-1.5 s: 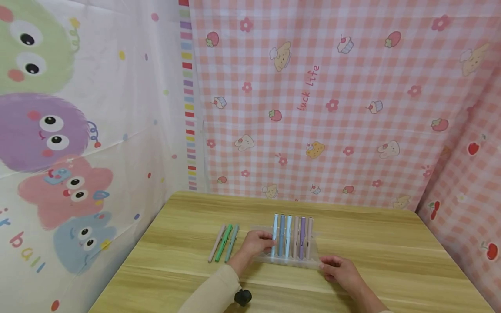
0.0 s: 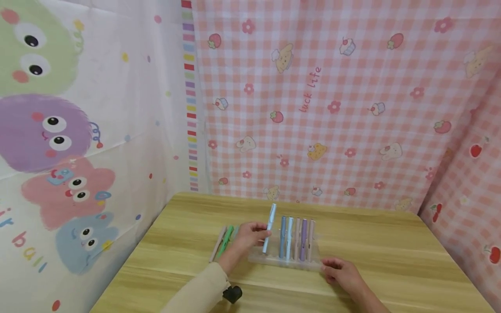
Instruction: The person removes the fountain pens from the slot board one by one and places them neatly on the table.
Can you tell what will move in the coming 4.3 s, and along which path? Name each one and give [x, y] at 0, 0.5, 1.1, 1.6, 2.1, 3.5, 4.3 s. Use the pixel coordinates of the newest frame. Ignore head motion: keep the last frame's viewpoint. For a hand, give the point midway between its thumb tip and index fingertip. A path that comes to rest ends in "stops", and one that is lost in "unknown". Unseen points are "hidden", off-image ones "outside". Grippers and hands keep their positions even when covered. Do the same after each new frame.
light blue fountain pen: [269, 229] [255, 218] [230, 216] [216, 218] [208, 224] [210, 239] [209, 241]
left hand: [268, 227] [254, 217] [230, 215] [217, 217] [210, 223] [212, 238] [213, 238]

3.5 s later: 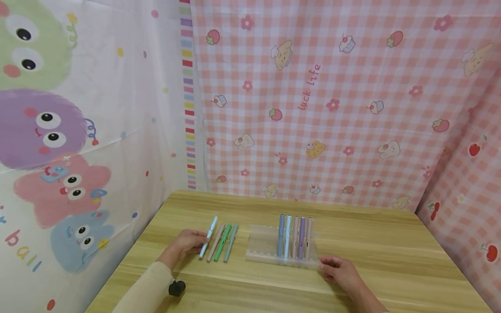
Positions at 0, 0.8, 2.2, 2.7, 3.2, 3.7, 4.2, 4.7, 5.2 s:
left hand: [210, 236] [210, 236] [213, 232] [229, 227] [249, 229] [267, 233] [276, 234] [278, 236] [279, 237]

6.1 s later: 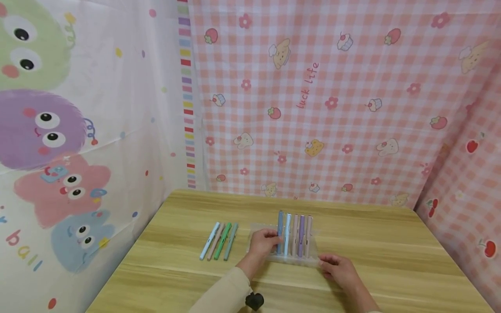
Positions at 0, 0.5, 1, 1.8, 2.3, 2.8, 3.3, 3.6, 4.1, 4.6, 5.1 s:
darker blue fountain pen: [280, 232] [278, 228] [270, 222] [243, 212] [225, 211] [213, 216] [203, 225] [200, 230] [201, 233] stops
left hand: [279, 234] [277, 226] [269, 221] [243, 210] [226, 210] [212, 213] [203, 223] [201, 228] [202, 231] stops

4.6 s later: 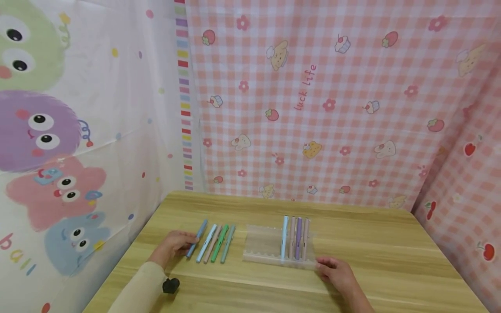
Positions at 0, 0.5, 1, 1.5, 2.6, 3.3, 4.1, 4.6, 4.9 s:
left hand: [200, 236] [200, 237] [201, 238] [201, 239] [217, 224] [244, 223] [267, 232] [273, 237] [279, 237]

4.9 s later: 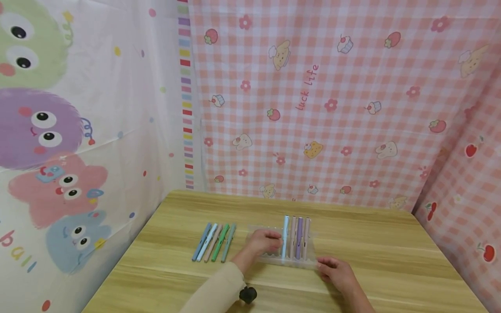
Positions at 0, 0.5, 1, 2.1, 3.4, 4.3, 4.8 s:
light blue fountain pen: [285, 237] [285, 237] [286, 237] [279, 223] [248, 215] [228, 217] [210, 221]
left hand: [279, 237] [282, 239] [283, 240] [277, 224] [248, 214] [229, 216] [212, 220]

